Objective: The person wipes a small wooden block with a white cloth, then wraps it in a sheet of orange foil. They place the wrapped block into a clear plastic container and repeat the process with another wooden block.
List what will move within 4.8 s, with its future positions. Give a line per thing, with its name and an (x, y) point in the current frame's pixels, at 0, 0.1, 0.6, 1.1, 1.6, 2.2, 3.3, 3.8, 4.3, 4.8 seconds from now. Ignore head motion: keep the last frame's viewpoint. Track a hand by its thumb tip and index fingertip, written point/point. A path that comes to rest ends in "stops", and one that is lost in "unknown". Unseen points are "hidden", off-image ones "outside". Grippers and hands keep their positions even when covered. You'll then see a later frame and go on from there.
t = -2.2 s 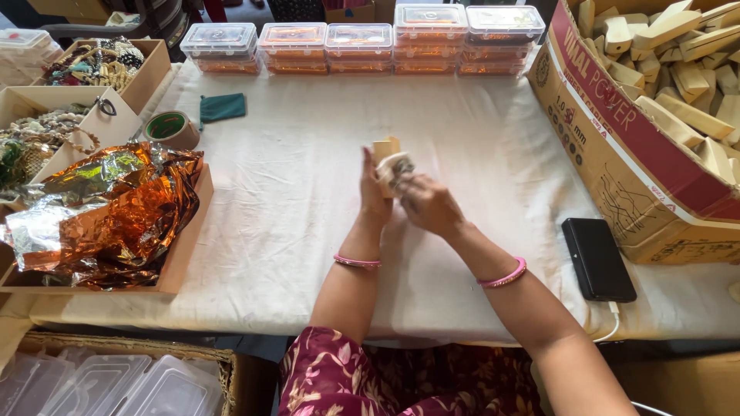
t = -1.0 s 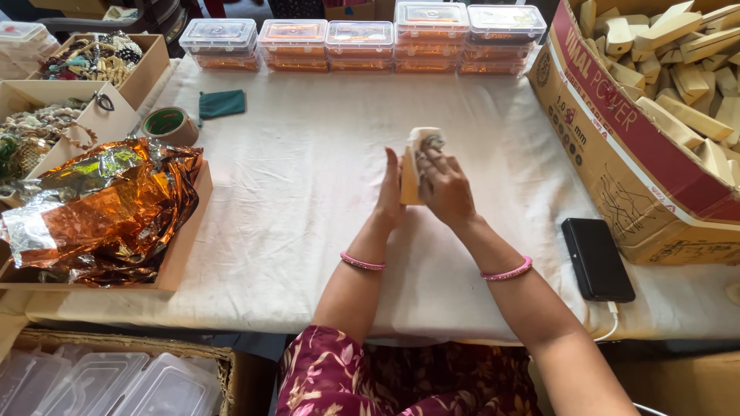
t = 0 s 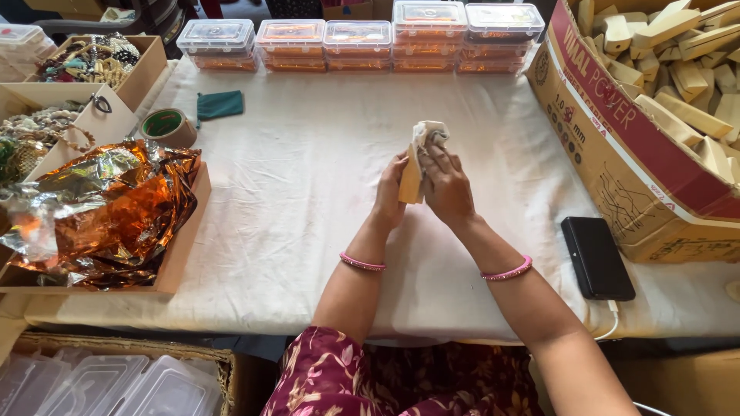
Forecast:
small wooden block: (412, 173) (397, 172) (391, 167) (399, 172) (415, 180) (421, 195) (397, 190) (406, 195) (409, 191) (410, 173)
stained white cloth: (430, 139) (406, 156) (408, 154) (412, 151) (434, 133) (432, 139) (409, 160) (422, 160) (427, 157) (445, 151)
left hand: (398, 156)/(414, 148) (387, 154)/(405, 147) (373, 149)/(401, 143) (387, 153)/(404, 148) (410, 161)/(413, 145) (430, 175)/(435, 170) (394, 158)/(403, 148) (397, 159)/(414, 151) (394, 156)/(416, 152) (403, 157)/(414, 146)
right hand: (429, 171)/(421, 149) (417, 181)/(404, 164) (411, 178)/(409, 161) (421, 177)/(414, 157) (439, 162)/(432, 149) (446, 161)/(438, 143) (402, 192)/(401, 184) (412, 178)/(411, 167) (422, 170)/(425, 161) (440, 159)/(442, 151)

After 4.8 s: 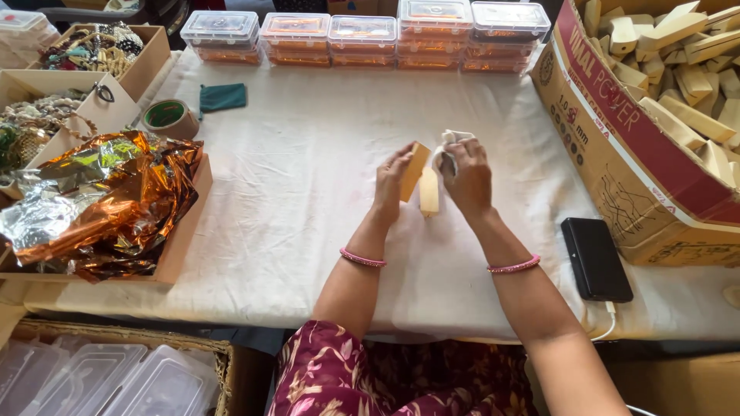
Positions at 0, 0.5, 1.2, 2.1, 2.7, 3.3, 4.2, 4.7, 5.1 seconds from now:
small wooden block: (413, 171) (409, 184) (388, 156) (410, 175) (391, 155) (380, 155) (391, 155) (393, 161) (381, 158)
stained white cloth: (450, 149) (426, 151) (392, 171) (440, 133) (397, 163) (387, 168) (392, 167) (398, 162) (389, 173)
left hand: (407, 154)/(417, 143) (402, 154)/(419, 157) (358, 144)/(392, 138) (406, 153)/(417, 149) (365, 142)/(391, 132) (343, 146)/(382, 131) (358, 147)/(395, 140) (360, 145)/(401, 138) (351, 147)/(380, 133)
right hand: (444, 157)/(446, 149) (417, 176)/(414, 165) (399, 193)/(392, 182) (435, 152)/(445, 129) (413, 187)/(407, 176) (395, 199)/(383, 185) (399, 194)/(390, 183) (402, 191)/(391, 183) (397, 200)/(387, 193)

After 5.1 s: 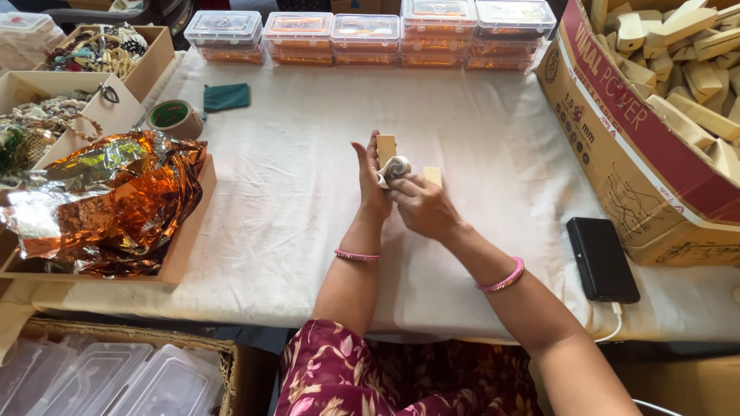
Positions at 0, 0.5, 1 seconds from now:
left hand: (356, 144)/(385, 130) (361, 140)/(388, 126) (376, 146)/(379, 128)

